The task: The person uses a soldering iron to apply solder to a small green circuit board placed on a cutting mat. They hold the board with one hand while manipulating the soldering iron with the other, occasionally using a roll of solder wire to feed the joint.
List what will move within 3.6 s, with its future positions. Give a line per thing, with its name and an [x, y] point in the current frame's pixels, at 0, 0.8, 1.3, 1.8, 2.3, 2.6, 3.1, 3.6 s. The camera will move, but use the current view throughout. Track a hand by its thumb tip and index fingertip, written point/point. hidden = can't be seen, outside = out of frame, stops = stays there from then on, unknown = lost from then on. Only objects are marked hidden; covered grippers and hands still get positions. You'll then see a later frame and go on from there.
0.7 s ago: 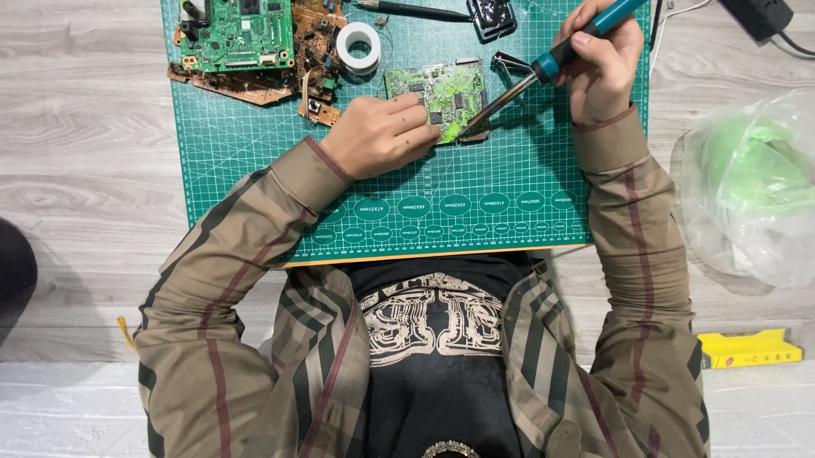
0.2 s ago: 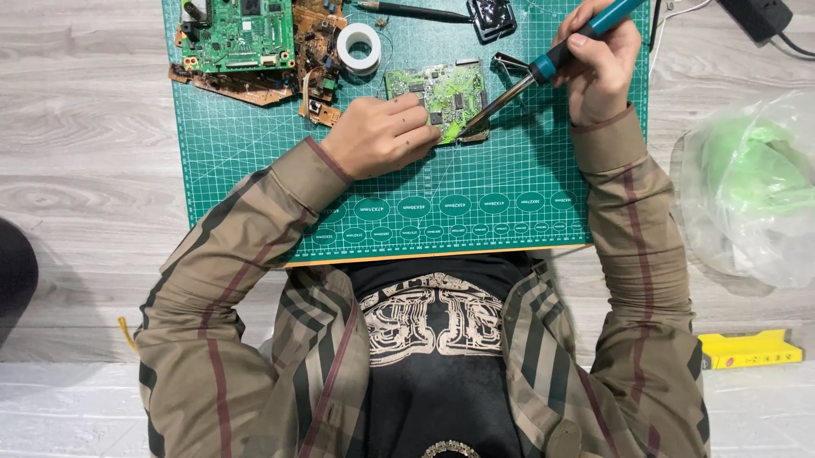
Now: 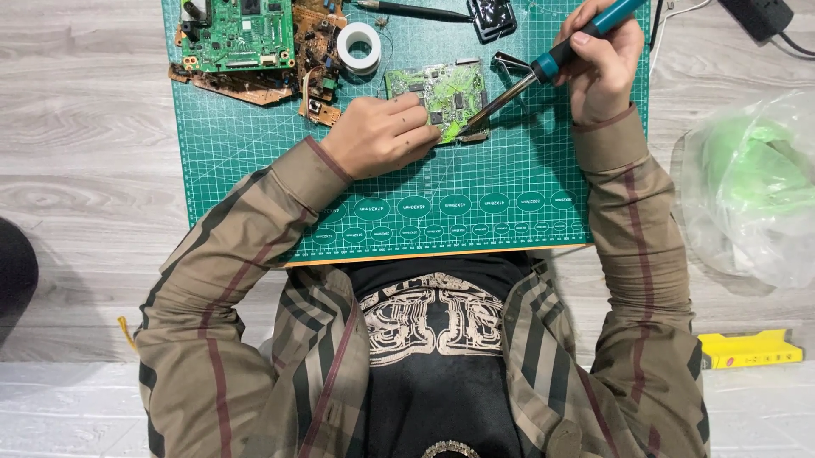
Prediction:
left hand: [440, 133]/[430, 134] [440, 132]/[428, 135] [439, 132]/[430, 134] [437, 131]/[428, 135] [439, 133]/[429, 133] [439, 140]/[430, 130] [420, 145]/[415, 102] [408, 144]/[428, 121]

